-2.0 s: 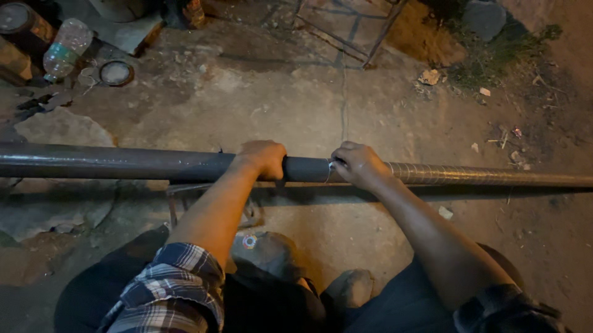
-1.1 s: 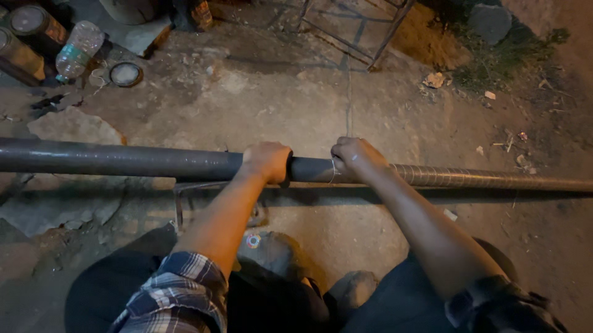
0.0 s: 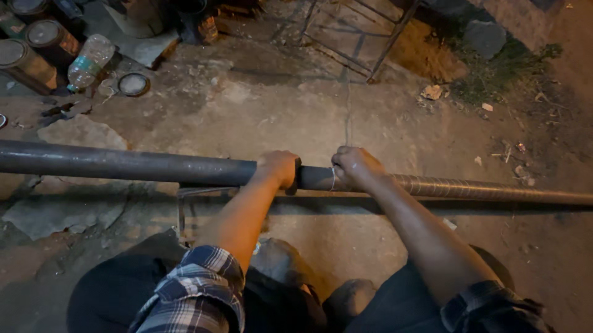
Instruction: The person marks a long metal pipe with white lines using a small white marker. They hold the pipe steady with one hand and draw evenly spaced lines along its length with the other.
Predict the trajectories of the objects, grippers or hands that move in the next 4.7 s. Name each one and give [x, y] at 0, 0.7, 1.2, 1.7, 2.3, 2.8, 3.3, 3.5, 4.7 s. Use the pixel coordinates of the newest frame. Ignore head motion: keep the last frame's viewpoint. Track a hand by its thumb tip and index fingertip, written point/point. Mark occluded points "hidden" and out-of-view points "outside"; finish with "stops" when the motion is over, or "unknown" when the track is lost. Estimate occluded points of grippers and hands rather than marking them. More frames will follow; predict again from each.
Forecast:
long dark metal pipe: [300, 178] [301, 180] [300, 178] [301, 181] [302, 180] [304, 181] [305, 182] [304, 182] [315, 183]
small white chalk marker: [334, 169] [335, 174] [334, 170] [337, 177] [338, 171] [339, 177] [339, 173] [341, 175] [382, 135]
left hand: [293, 192]/[296, 170] [295, 197]/[296, 173] [290, 186]/[296, 171] [299, 201]/[300, 173] [301, 171]/[304, 165] [299, 198]/[302, 178] [306, 176]/[310, 167] [305, 186]/[312, 169] [314, 190]/[324, 164]
right hand: [322, 165]/[324, 161] [327, 174]/[328, 169] [323, 166]/[325, 160] [327, 179]/[330, 172] [330, 169]/[333, 167] [332, 173]/[334, 170] [331, 170]/[332, 165] [334, 172]/[334, 167] [382, 134]/[384, 128]

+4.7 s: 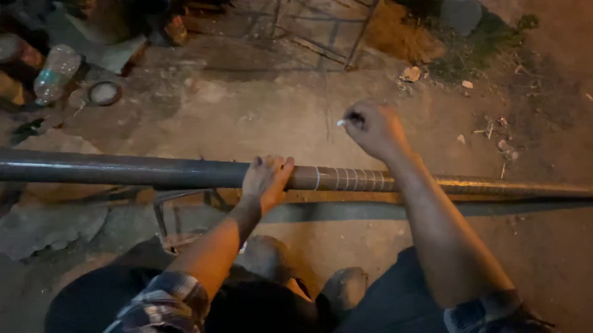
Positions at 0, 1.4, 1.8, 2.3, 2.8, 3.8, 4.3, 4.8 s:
long dark metal pipe: [285, 177] [310, 178] [311, 179] [315, 176] [315, 178] stops
small white chalk marker: [341, 122] hidden hidden hidden [362, 153] [344, 151] [344, 151] [340, 156]
left hand: [285, 184]/[293, 156] [325, 190]/[323, 165] [324, 194]/[317, 176] [318, 190]/[307, 181] [304, 179]/[309, 165] [314, 197]/[310, 167] stops
right hand: [340, 121]/[342, 115] [328, 223]/[321, 187] [330, 221]/[321, 206] [328, 221]/[325, 214] [367, 150]/[368, 147] [348, 153]/[350, 146] [346, 153]/[351, 146] [347, 158]/[348, 153]

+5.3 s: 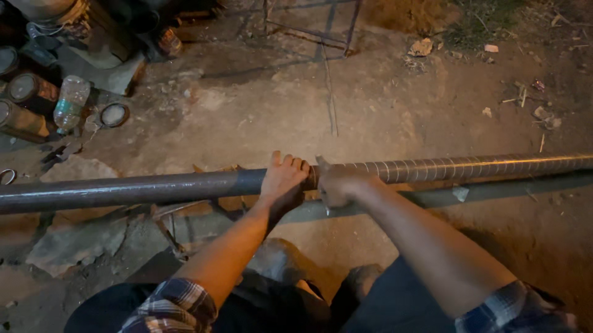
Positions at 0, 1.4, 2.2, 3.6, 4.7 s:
small white chalk marker: [327, 211] [315, 221] hidden hidden [317, 210]
left hand: [299, 184]/[303, 165] [303, 189]/[303, 166] [306, 192]/[301, 185] [305, 196]/[301, 179] [309, 196]/[300, 172]
right hand: [329, 196]/[328, 195] [325, 220]/[322, 216] [316, 211]/[311, 206] [318, 208]/[315, 205] [320, 207]/[321, 199]

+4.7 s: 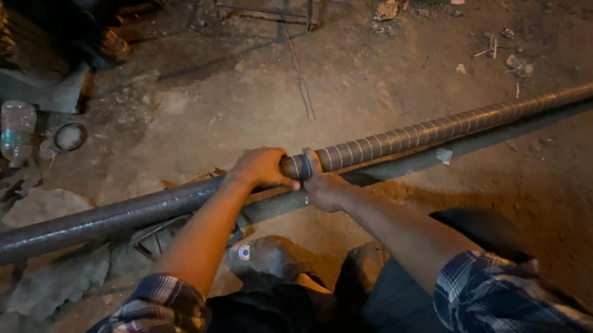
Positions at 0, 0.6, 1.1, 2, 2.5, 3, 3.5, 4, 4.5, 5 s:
right hand: [308, 198]/[308, 189] [307, 199]/[302, 191] [311, 200]/[304, 194] [308, 197]/[296, 180] [308, 195]/[302, 178] [309, 199]/[303, 194] [311, 197]/[300, 175] [307, 196]/[298, 182] [308, 196]/[299, 187] [309, 199]/[306, 197]

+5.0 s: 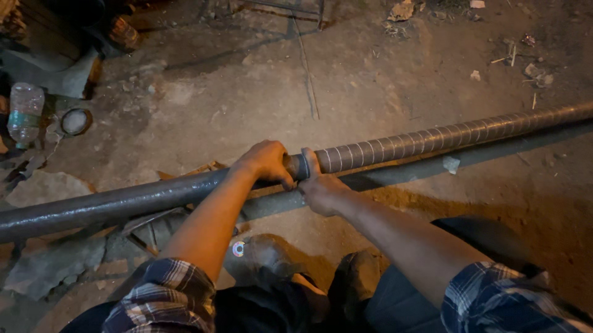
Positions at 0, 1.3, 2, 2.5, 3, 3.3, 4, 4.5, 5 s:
small white chalk marker: hidden [312, 116] [309, 146] [318, 204] [309, 215] [308, 213] [305, 208] [303, 209] hidden
left hand: [290, 189]/[282, 168] [257, 177]/[262, 155] [284, 172]/[278, 161] [288, 187]/[280, 161] [288, 185]/[284, 163] [288, 185]/[285, 165] [289, 188]/[282, 171] [287, 195]/[278, 177] [288, 195]/[280, 177]
right hand: [306, 196]/[303, 194] [315, 116]/[320, 111] [313, 144]/[316, 138] [324, 198]/[321, 198] [311, 214]/[311, 207] [307, 213]/[311, 208] [310, 207]/[304, 205] [307, 208]/[296, 202] [307, 206]/[297, 201]

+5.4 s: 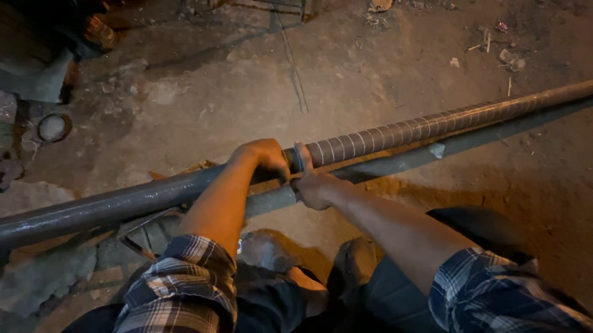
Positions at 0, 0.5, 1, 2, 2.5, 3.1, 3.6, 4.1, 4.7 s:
small white chalk marker: hidden hidden [318, 119] [322, 125] [323, 126] [323, 127] [324, 126] [319, 113] [311, 96]
left hand: [287, 185]/[279, 172] [288, 183]/[281, 165] [282, 167]/[278, 153] [280, 173]/[276, 155] [281, 174]/[276, 158] [280, 180]/[274, 156] [280, 177]/[276, 152] [281, 177]/[273, 157] [289, 179]/[274, 150]
right hand: [300, 197]/[288, 189] [303, 191]/[292, 183] [319, 111]/[314, 113] [308, 172]/[300, 149] [311, 171]/[301, 149] [310, 172]/[303, 151] [308, 173]/[303, 151] [311, 171]/[300, 140] [313, 93]/[316, 51]

